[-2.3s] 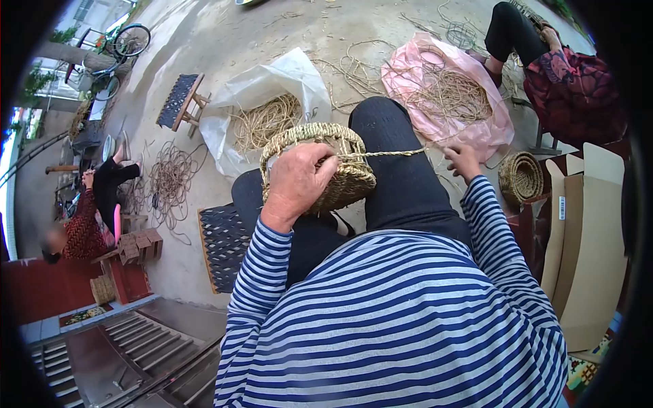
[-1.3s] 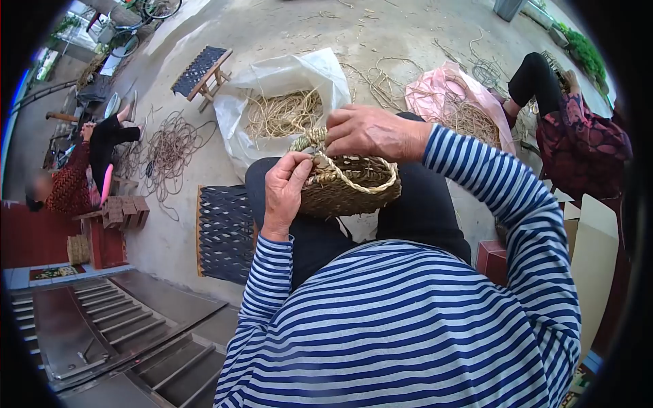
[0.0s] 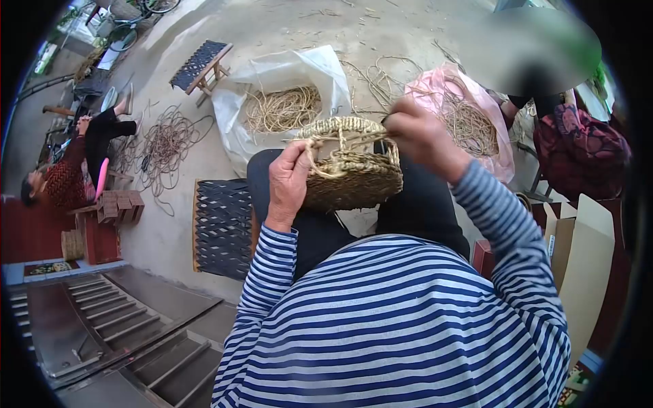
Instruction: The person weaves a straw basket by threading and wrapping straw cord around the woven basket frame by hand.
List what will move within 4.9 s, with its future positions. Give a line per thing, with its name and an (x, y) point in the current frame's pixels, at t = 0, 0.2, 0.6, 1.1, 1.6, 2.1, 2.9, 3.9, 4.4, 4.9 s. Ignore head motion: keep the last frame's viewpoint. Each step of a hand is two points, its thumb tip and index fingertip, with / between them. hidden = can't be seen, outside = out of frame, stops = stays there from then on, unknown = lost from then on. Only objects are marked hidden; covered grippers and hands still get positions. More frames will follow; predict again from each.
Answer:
round woven straw basket: (347, 165) (347, 164) (354, 165) (354, 164) (363, 164) (364, 163) (370, 165) (354, 172) (351, 161) (364, 164)
twisted straw cord: (326, 171) (427, 142) (446, 151) (426, 137) (394, 136) (369, 107) (424, 156) (310, 142) (390, 133) (452, 140)
left hand: (313, 151)/(316, 144) (321, 156)/(327, 150) (333, 173)/(324, 149) (335, 170)/(324, 145) (357, 175)/(348, 147) (356, 176)/(347, 148) (378, 172)/(372, 137) (316, 149)/(319, 150) (315, 149)/(317, 142) (344, 158)/(338, 141)
right hand: (393, 136)/(394, 131) (491, 140)/(497, 138) (514, 147)/(503, 142) (489, 149)/(490, 139) (395, 135)/(397, 138) (374, 105)/(377, 102) (453, 166)/(456, 162) (339, 150)/(341, 146) (439, 134)/(442, 129) (534, 144)/(531, 139)

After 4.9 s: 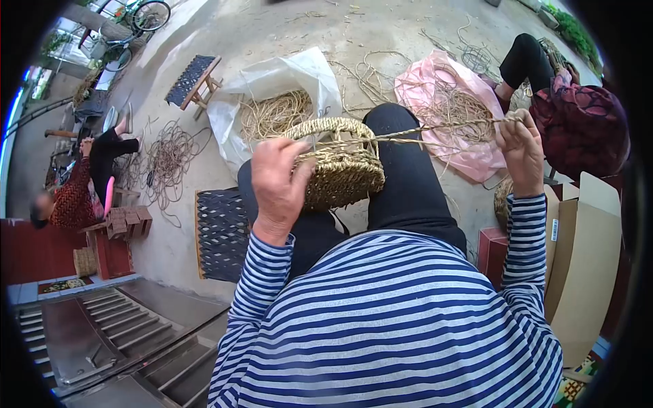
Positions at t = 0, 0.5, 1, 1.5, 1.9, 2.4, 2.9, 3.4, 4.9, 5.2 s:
twisted straw cord: (428, 129) (411, 154) (352, 20) (321, 60) (320, 70) (420, 136) (425, 152) (422, 117) (411, 137) (412, 144)
left hand: (313, 160)/(304, 144) (349, 153)/(344, 152) (296, 148)/(300, 150) (287, 150)/(288, 149) (287, 147)/(287, 146) (293, 152)/(298, 148) (354, 159)/(350, 140) (310, 139)/(312, 141) (291, 143)/(294, 141) (290, 145)/(292, 143)
right hand: (520, 121)/(516, 117) (486, 168)/(487, 166) (419, 95)/(417, 83) (326, 149)/(317, 152) (320, 153)/(316, 148) (482, 141)/(487, 135) (496, 169)/(499, 167) (454, 136)/(455, 130) (490, 163)/(491, 154) unknown

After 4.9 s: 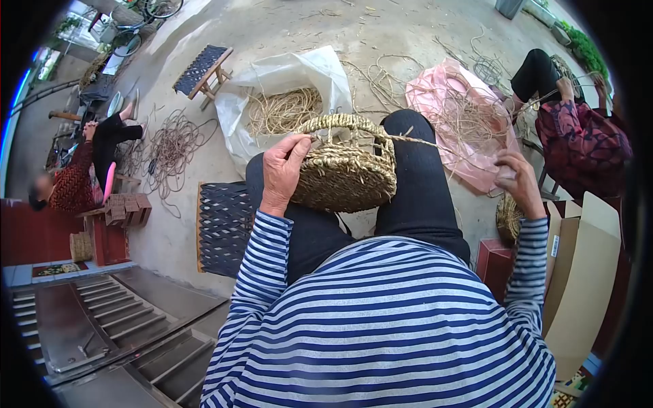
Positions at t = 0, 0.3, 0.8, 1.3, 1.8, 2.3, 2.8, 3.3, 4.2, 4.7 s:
round woven straw basket: (344, 164) (344, 164) (343, 163) (348, 164) (348, 162) (359, 164) (355, 168) (351, 169) (353, 167) hidden
twisted straw cord: (426, 144) (427, 151) (421, 149) (408, 143) (419, 158) (429, 174) (393, 216) (298, 186) (439, 142) hidden
left hand: (307, 140)/(309, 138) (306, 142)/(307, 140) (305, 143)/(307, 140) (306, 143)/(307, 140) (315, 147)/(313, 143) (372, 180)/(367, 147) (337, 178)/(334, 155) (310, 145)/(312, 141) (336, 151)/(335, 137) unknown

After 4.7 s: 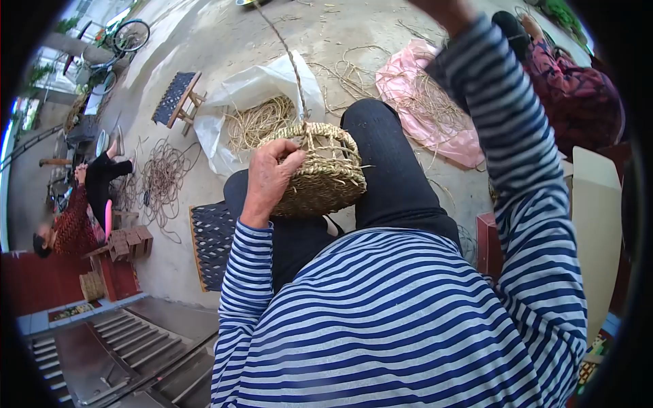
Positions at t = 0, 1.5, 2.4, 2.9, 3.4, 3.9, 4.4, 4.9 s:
twisted straw cord: hidden (334, 235) (376, 115) (335, 140) (404, 148) (368, 153) (392, 155) (392, 153)

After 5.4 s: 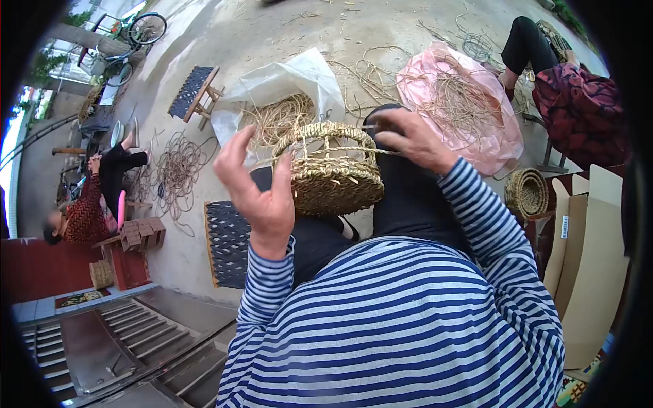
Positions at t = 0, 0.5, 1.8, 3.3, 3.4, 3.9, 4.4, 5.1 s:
twisted straw cord: (380, 151) (411, 156) (255, 92) (229, 161) (228, 162) (432, 159) (370, 144) (410, 161)
left hand: (288, 155)/(257, 131) (340, 158)/(333, 143) (266, 152)/(276, 156) (265, 147)/(277, 151) (265, 149)/(277, 151) (277, 158)/(288, 154) (329, 168)/(312, 145) (336, 168)/(320, 153)
right hand: (385, 135)/(383, 120) (460, 154)/(469, 134) (293, 159)/(294, 154) (356, 148)/(326, 115) (353, 147)/(322, 121) (478, 172)/(480, 170) (376, 146)/(377, 137) (404, 133)/(404, 122)

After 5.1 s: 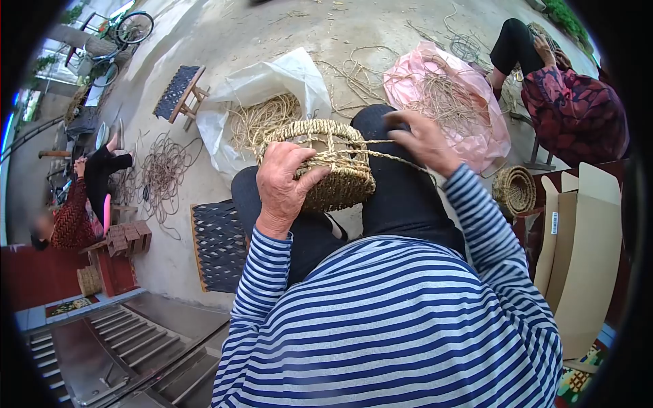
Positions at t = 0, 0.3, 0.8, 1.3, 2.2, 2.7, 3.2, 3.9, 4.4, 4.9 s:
round woven straw basket: (320, 166) (315, 167) (312, 165) (318, 164) (325, 164) (317, 168) (317, 173) (311, 179) (310, 174) (318, 173)
twisted straw cord: (403, 161) (397, 159) (386, 154) (410, 161) (405, 156) (391, 149) (377, 134) (273, 141) (336, 128) (388, 137)
left hand: (328, 169)/(312, 154) (329, 171)/(311, 154) (326, 167)/(309, 152) (323, 161)/(307, 150) (322, 160)/(308, 142) (356, 157)/(346, 153) (276, 160)/(282, 161) (269, 159)/(274, 159) (261, 161)/(273, 156) (273, 162)/(276, 161)
right hand: (395, 134)/(395, 122) (417, 125)/(420, 135) (390, 136)/(389, 125) (514, 141)/(514, 145) (511, 171)/(513, 175) (417, 156)/(418, 149) (446, 142)/(445, 138) (293, 166)/(298, 158) (393, 107)/(391, 103) (428, 151)/(420, 130)

